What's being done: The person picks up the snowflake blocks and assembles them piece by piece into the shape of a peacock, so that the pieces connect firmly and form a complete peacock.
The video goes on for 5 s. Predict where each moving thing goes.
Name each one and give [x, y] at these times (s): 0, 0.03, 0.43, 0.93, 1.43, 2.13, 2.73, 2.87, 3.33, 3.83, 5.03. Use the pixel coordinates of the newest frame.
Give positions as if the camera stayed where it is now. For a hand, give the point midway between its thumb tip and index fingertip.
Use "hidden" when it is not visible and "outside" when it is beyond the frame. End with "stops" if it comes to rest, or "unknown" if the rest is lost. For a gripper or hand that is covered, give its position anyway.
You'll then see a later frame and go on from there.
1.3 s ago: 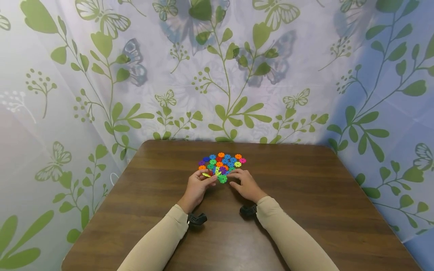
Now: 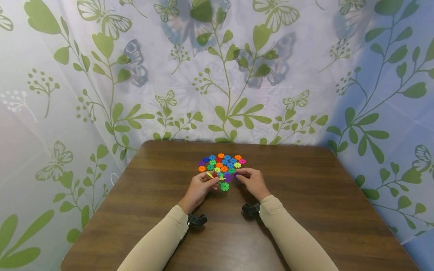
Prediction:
multicolored snowflake block assembly: [220, 180] [220, 180] [222, 182] [222, 182] [223, 182] [221, 179] [221, 179] [221, 179] [221, 180] [224, 182] [227, 186]
pink snowflake block: [242, 161] [242, 161] [242, 161] [242, 161] [242, 161] [242, 161] [242, 161] [243, 162] [246, 171] [233, 166] [226, 177]
left hand: [221, 177] [221, 177] [224, 180] [225, 182] [225, 182] [223, 180] [223, 179] [224, 179] [224, 180] [226, 183] [229, 187]
right hand: [239, 174] [239, 173] [234, 170] [231, 172] [230, 174] [246, 167] [245, 163] [245, 166] [246, 171] [235, 165] [227, 174]

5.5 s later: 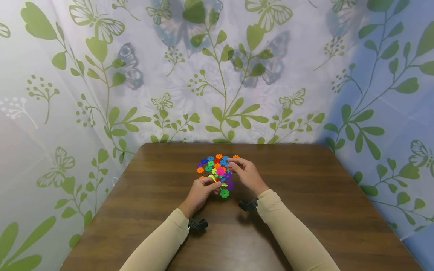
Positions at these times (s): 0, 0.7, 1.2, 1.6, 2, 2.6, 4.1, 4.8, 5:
multicolored snowflake block assembly: [222, 181] [216, 175] [216, 176] [218, 179] [222, 184] [223, 189] [221, 181] [214, 174] [213, 174]
pink snowflake block: [220, 171] [212, 165] [213, 165] [218, 168] [225, 175] [228, 182] [223, 171] [213, 165] [210, 165]
yellow snowflake block: hidden [235, 167] [238, 170] [233, 167] [222, 167] [218, 175] [213, 172] [203, 167] [201, 169]
left hand: [224, 184] [217, 175] [217, 176] [220, 179] [225, 186] [227, 189] [223, 181] [215, 175] [215, 175]
right hand: [231, 163] [239, 167] [239, 170] [236, 165] [226, 165] [222, 173] [229, 164] [240, 163] [239, 158]

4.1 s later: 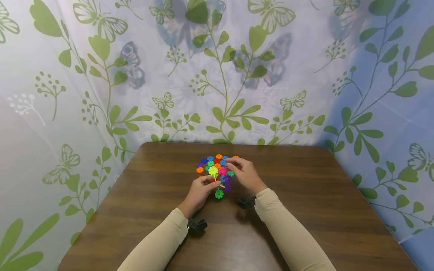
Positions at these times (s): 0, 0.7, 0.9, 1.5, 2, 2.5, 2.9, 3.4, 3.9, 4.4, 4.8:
multicolored snowflake block assembly: [220, 181] [214, 174] [212, 174] [211, 174] stops
purple snowflake block: hidden [220, 171] [218, 169] [215, 168] [212, 168] [211, 166] [209, 166] [209, 165] [210, 166] [209, 165] [207, 169]
pink snowflake block: [222, 171] [213, 165] [210, 165] [206, 167] [204, 168] [202, 167] [200, 166] [200, 166] [201, 167] [200, 165] [198, 170]
yellow snowflake block: [213, 172] [203, 167] [201, 169] [198, 173] [197, 175] [196, 175] stops
orange snowflake block: [236, 157] [236, 157] [235, 158] [240, 165] [232, 173] [228, 179] [227, 179] [225, 180] [225, 180] [226, 180] [222, 182]
left hand: [222, 181] [215, 175] [214, 175] [215, 174] [214, 173] stops
right hand: [229, 164] [239, 163] [239, 158] [242, 168] [235, 173] [230, 178] [230, 179] [228, 180] [227, 180] [228, 179] [233, 177]

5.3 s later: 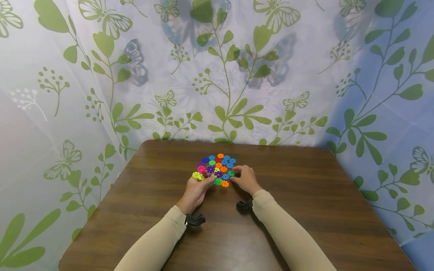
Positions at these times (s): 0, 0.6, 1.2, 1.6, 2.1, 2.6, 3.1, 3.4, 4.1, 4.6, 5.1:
green snowflake block: [231, 173] [231, 175] [233, 175] [228, 177] [227, 181] [228, 181] [228, 182] [228, 181] [227, 178] [224, 179] [223, 181]
right hand: [234, 174] [234, 176] [235, 175] [231, 176] [231, 182] [231, 180] [232, 182] [232, 181] [238, 175] [228, 180] [228, 181]

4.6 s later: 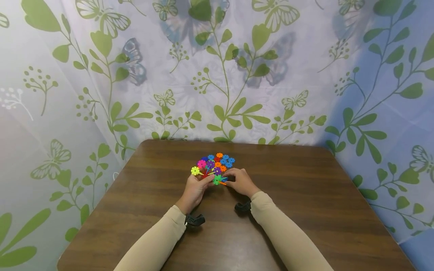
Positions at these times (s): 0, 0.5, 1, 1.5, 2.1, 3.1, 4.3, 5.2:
right hand: [226, 179] [227, 180] [230, 177] [232, 177] [229, 179] [225, 180] [233, 175] [236, 165]

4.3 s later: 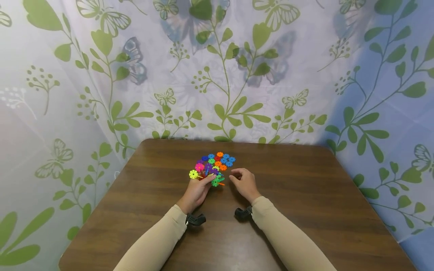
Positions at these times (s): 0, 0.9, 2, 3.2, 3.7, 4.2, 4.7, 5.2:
purple snowflake block: [207, 168] [210, 168] [211, 171] [215, 175] [212, 172] [202, 166] [208, 168] [207, 167]
orange snowflake block: [221, 184] [222, 185] [222, 190] [218, 194] [219, 193] [217, 183] stops
green snowflake block: [221, 179] [223, 181] [223, 185] [221, 191] [220, 188] hidden hidden hidden
blue snowflake block: [232, 159] [234, 161] [228, 177] [223, 182] [223, 179] hidden hidden hidden
right hand: [234, 174] [236, 164] [232, 177] [227, 182] [228, 178] [239, 170] [231, 166] [231, 166]

